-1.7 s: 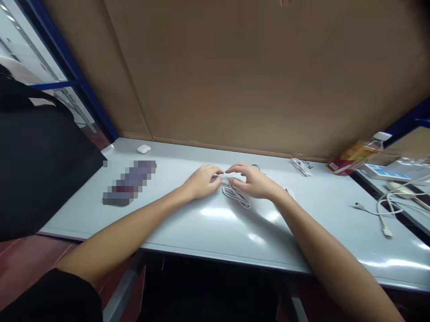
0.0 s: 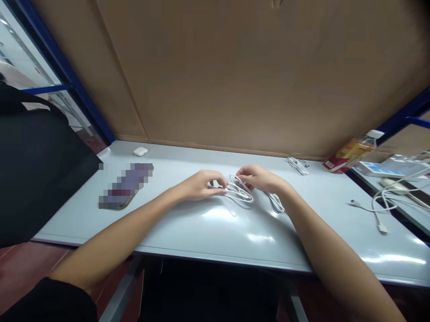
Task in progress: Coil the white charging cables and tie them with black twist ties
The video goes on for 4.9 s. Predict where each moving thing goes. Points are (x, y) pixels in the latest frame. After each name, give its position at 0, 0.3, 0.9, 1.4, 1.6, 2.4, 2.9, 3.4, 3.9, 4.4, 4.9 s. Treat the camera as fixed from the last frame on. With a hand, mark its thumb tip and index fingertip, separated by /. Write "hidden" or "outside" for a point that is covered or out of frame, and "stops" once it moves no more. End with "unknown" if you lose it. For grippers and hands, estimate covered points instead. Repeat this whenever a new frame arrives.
white charging cable: (238, 191) (232, 190) (224, 192) (219, 189) (216, 188) (214, 191) (221, 187) (220, 184) (223, 189) (223, 187) (225, 183)
left hand: (227, 192)/(227, 191) (217, 180)/(218, 180) (220, 187)/(223, 193) (225, 185)/(221, 191) (226, 181)/(221, 188) (227, 181)/(221, 182) (217, 183)/(217, 179) (211, 175)/(216, 154) (224, 182)/(222, 164) (223, 173)/(228, 175) (226, 180)/(231, 176)
right hand: (238, 180)/(238, 184) (236, 175)/(237, 176) (226, 177)/(226, 178) (223, 190)/(217, 173) (221, 185)/(217, 169) (222, 187)/(224, 192) (226, 184)/(216, 170) (234, 171)/(230, 171) (228, 181)/(225, 181) (228, 176)/(231, 177) (230, 183)/(228, 182)

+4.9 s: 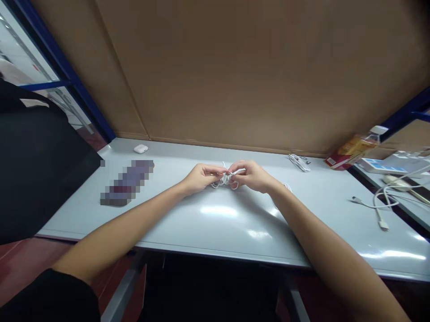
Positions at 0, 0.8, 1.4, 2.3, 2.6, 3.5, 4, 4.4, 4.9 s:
left hand: (227, 177)/(231, 173) (194, 152)/(191, 153) (206, 164)/(206, 162) (223, 180)/(217, 172) (225, 177)/(224, 176) (226, 181)/(221, 185) (227, 184)/(222, 181) (229, 185)/(229, 189) (231, 185)/(223, 193)
right hand: (230, 180)/(228, 178) (251, 167)/(248, 161) (234, 183)/(244, 182) (227, 184)/(222, 176) (225, 181)/(227, 180) (225, 167)/(234, 187) (229, 166)/(237, 184) (225, 168)/(234, 186) (224, 169)/(233, 183)

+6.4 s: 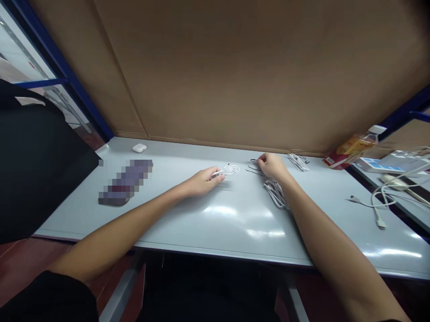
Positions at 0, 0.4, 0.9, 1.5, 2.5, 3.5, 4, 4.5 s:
white charging cable: (226, 172) (226, 176) (225, 169) (222, 160) (226, 175) (227, 165) stops
black twist tie: (254, 160) (229, 159) (216, 167) (219, 167) (215, 180) (220, 171) stops
right hand: (261, 162)/(257, 164) (235, 158)/(231, 159) (226, 168)/(219, 174) (220, 169)/(228, 157) (220, 184)/(224, 177) (219, 174)/(226, 177) (219, 174)/(226, 176) (219, 169)/(225, 175)

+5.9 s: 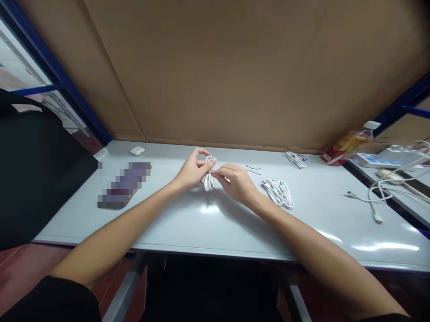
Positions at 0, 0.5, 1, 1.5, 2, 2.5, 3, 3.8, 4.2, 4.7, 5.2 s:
white charging cable: (210, 174) (209, 169) (216, 166) (221, 166) (221, 167) (219, 170) (218, 171) (204, 157) stops
white charging cable: (271, 190) (271, 190) (271, 190) (271, 190) (271, 190) (271, 190) (271, 190) (235, 187) (234, 187) (230, 184) (221, 179)
black twist tie: (210, 172) (212, 170) (218, 168) (221, 166) (221, 167) (221, 170) (220, 173) (205, 161) stops
left hand: (216, 160)/(211, 159) (214, 181)/(210, 186) (222, 170)/(213, 173) (223, 185)/(216, 171) (223, 182)/(228, 165) (222, 181)/(227, 173) (220, 183)/(224, 172) (223, 186)/(229, 178) (224, 186)/(225, 186) (224, 183)/(224, 182) (214, 166)/(215, 158)
right hand: (215, 175)/(211, 179) (220, 169)/(214, 173) (224, 168)/(220, 173) (226, 167)/(224, 173) (226, 169)/(224, 176) (225, 172)/(223, 179) (237, 169)/(237, 171) (232, 179)/(230, 178) (246, 188)/(242, 183) (240, 181)/(240, 179) (227, 180)/(221, 169)

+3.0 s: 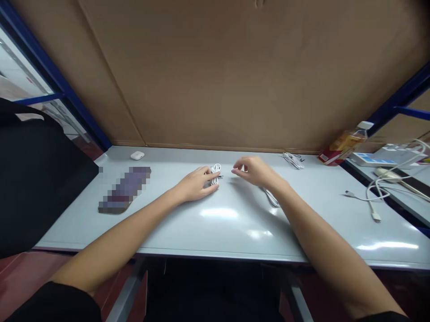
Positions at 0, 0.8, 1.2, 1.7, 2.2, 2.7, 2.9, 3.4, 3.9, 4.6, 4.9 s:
white charging cable: (215, 174) (201, 162) stops
white charging cable: (271, 198) (233, 190) (232, 190) (229, 186) (221, 182) (219, 185) (219, 185) (219, 184) (227, 182) stops
black twist tie: (218, 176) (203, 165) stops
left hand: (218, 186)/(222, 174) (222, 188)/(227, 180) (222, 188)/(223, 188) (222, 186)/(222, 185) (212, 169)/(213, 161) (220, 181)/(218, 174) (221, 182)/(219, 178) (220, 180)/(220, 177) (197, 167)/(200, 163) (199, 172)/(199, 167) (198, 172)/(198, 168)
right hand: (235, 171)/(235, 173) (230, 181)/(228, 181) (244, 190)/(240, 185) (238, 183)/(238, 181) (225, 183)/(219, 172) (219, 183)/(225, 179) (220, 181)/(225, 178) (221, 181)/(226, 177) (258, 169)/(252, 164) (257, 173)/(252, 168) (258, 173)/(251, 168)

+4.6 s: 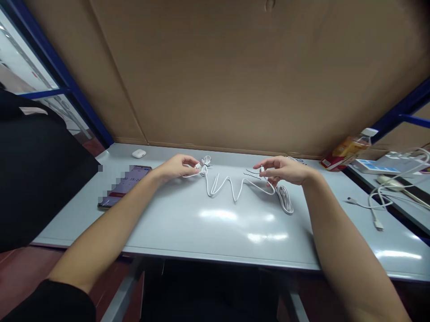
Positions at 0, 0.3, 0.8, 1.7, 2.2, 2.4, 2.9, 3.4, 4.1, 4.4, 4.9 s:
white charging cable: (230, 185) (230, 185) (230, 185) (218, 187) (217, 181) (218, 180) (217, 187) (222, 184) (225, 174) (224, 174) (219, 170)
black twist tie: (253, 172) (253, 172) (253, 172) (253, 172) (253, 172) (253, 172) (253, 172) (253, 172) (253, 172) (254, 173) (245, 159)
left hand: (201, 172)/(201, 168) (200, 172)/(201, 169) (203, 172)/(201, 170) (228, 192)/(223, 189) (222, 185)/(221, 174) (223, 180)/(220, 173) (224, 189)/(227, 191) (224, 188)/(221, 190) (221, 181)/(214, 187) (222, 182)/(213, 187) (219, 177)/(212, 183)
right hand: (261, 176)/(255, 171) (261, 176)/(255, 170) (261, 176)/(254, 171) (223, 184)/(226, 184) (217, 193)/(212, 170) (215, 186)/(216, 175) (220, 181)/(229, 189) (221, 175)/(229, 189) (251, 165)/(254, 169) (259, 174)/(261, 175) (249, 162)/(253, 168)

